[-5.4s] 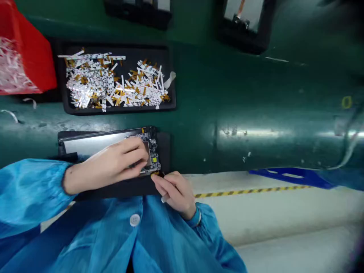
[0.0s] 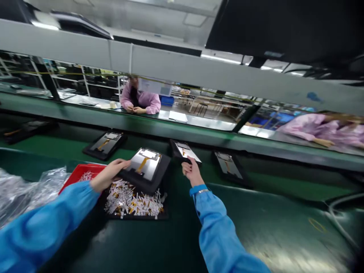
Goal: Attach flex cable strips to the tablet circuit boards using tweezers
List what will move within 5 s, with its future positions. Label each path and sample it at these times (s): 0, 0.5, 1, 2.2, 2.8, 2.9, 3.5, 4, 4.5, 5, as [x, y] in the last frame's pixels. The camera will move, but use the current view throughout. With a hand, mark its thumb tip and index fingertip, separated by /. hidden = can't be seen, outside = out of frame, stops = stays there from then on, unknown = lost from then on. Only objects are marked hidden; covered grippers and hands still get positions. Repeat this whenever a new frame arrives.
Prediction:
tablet assembly on black foam tray: [145, 168] [161, 166] [179, 164] stops
tablet assembly on black foam tray: [185, 152] [190, 176] [130, 234] outside stops
metal tweezers: hidden hidden [189, 217] [150, 245] [156, 238] [155, 241] [157, 244] [156, 254] [152, 258] [153, 252]
white and amber flex cable strip: hidden hidden [173, 212] [132, 234] [136, 247] [136, 249] [135, 247] [138, 253] [135, 257] [136, 257]
left hand: [132, 160]/[131, 164] [168, 157]/[175, 164] [134, 252]/[133, 227] [138, 237]/[135, 250] [129, 249]/[132, 252] [127, 251]/[132, 252] [127, 245]/[130, 249] [121, 247]/[125, 242] [119, 254]/[131, 254] [123, 262]/[130, 260]
right hand: [187, 153]/[182, 154] [190, 207]/[193, 221] [172, 213]/[168, 210] [139, 242]/[126, 241] [133, 252]/[136, 237] [133, 251]/[137, 249] [141, 244]/[139, 248] [147, 248]/[144, 254] [143, 252]/[138, 258] [142, 252]/[139, 253]

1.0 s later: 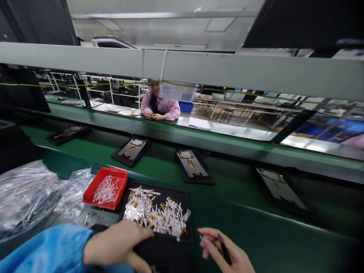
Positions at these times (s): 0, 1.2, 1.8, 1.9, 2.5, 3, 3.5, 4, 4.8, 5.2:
tablet assembly on black foam tray: [151, 254] outside stops
metal tweezers: [224, 249] outside [182, 268] [181, 272] outside outside outside outside [183, 266] [183, 264]
white and amber flex cable strip: [201, 237] [152, 254] outside outside [155, 272] outside outside outside outside outside
left hand: outside/[153, 245] [161, 263]/outside outside outside [148, 268]/outside [139, 267]/[143, 261] outside outside outside outside
right hand: [200, 239]/[194, 233] [161, 268]/[146, 261] outside/[156, 259] outside [163, 272]/outside outside outside outside [177, 262]/[183, 263] [176, 262]/[182, 263]

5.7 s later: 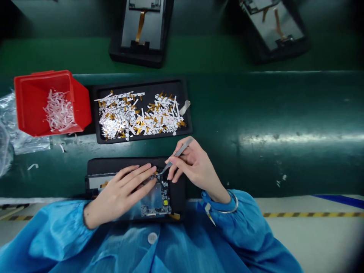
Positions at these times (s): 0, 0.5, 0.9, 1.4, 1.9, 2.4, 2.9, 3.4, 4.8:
metal tweezers: [176, 155] [177, 156] [177, 156] [178, 154] [217, 221] [188, 236] [175, 240] [172, 234] [187, 213]
left hand: [142, 189]/[155, 181] [142, 189]/[156, 180] [142, 189]/[156, 180] [143, 191]/[156, 180] [141, 187]/[156, 181] [167, 217]/[159, 210] [154, 207]/[154, 210] [155, 205]/[156, 207] [153, 215]/[164, 215]
right hand: [169, 157]/[177, 152] [168, 160]/[177, 156] [167, 161]/[175, 156] [167, 159]/[176, 155] [202, 211]/[201, 225] [174, 221]/[171, 222] [170, 226]/[160, 222] [167, 221]/[159, 218] [163, 214]/[182, 208]

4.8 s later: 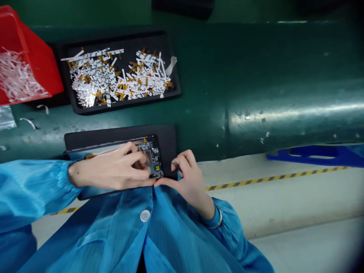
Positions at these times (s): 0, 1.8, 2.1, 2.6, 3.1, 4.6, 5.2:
tablet assembly on black foam tray: [121, 161] [92, 107] outside outside hidden hidden hidden
tablet assembly on black foam tray: [182, 6] outside hidden hidden [113, 158] [132, 163] [132, 163]
metal tweezers: [179, 174] hidden hidden hidden hidden [172, 102] [161, 119]
white and amber flex cable strip: hidden hidden hidden hidden hidden [142, 112] [137, 127]
left hand: [144, 179]/[155, 179] [23, 81]/[44, 81] outside unknown
right hand: [154, 178]/[173, 172] outside outside unknown

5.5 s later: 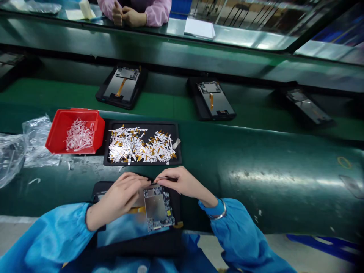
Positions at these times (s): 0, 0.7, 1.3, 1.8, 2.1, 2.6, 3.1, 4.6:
metal tweezers: [169, 179] [183, 173] [175, 169] [175, 168] [176, 168] [176, 169] [176, 169] [194, 246]
white and amber flex cable strip: [152, 184] [158, 184] [160, 186] stops
left hand: [140, 188]/[151, 184] [146, 185]/[157, 178] [152, 192]/[161, 185] [156, 182]/[159, 182] [150, 197]/[158, 192] [146, 197]/[157, 188] [146, 198]/[157, 190] [172, 216]/[165, 216]
right hand: [156, 183]/[154, 183] [172, 170]/[171, 179] [166, 172]/[173, 166] [168, 170]/[175, 165] [168, 170]/[175, 165] [167, 171]/[174, 168] [168, 171]/[175, 167] [179, 234]/[175, 233]

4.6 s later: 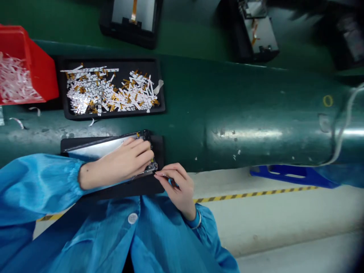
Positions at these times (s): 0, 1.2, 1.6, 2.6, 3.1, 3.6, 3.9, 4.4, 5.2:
metal tweezers: [172, 182] [157, 181] [154, 180] [159, 168] [163, 165] [177, 164] [213, 123] [176, 83] [169, 174]
left hand: [150, 162]/[144, 163] [135, 153]/[135, 155] [135, 154]/[134, 155] [138, 159]/[135, 159] [137, 171]/[149, 171] [139, 168]/[149, 169] [85, 134]/[88, 125] [102, 151]/[101, 146] [151, 168]/[150, 170]
right hand: [158, 176]/[155, 175] [151, 175]/[149, 174] [154, 175]/[148, 175] [147, 166]/[157, 170] [149, 173]/[161, 167] [160, 165]/[172, 166] [204, 118]/[197, 117] [162, 82]/[163, 85] [157, 170]/[158, 173]

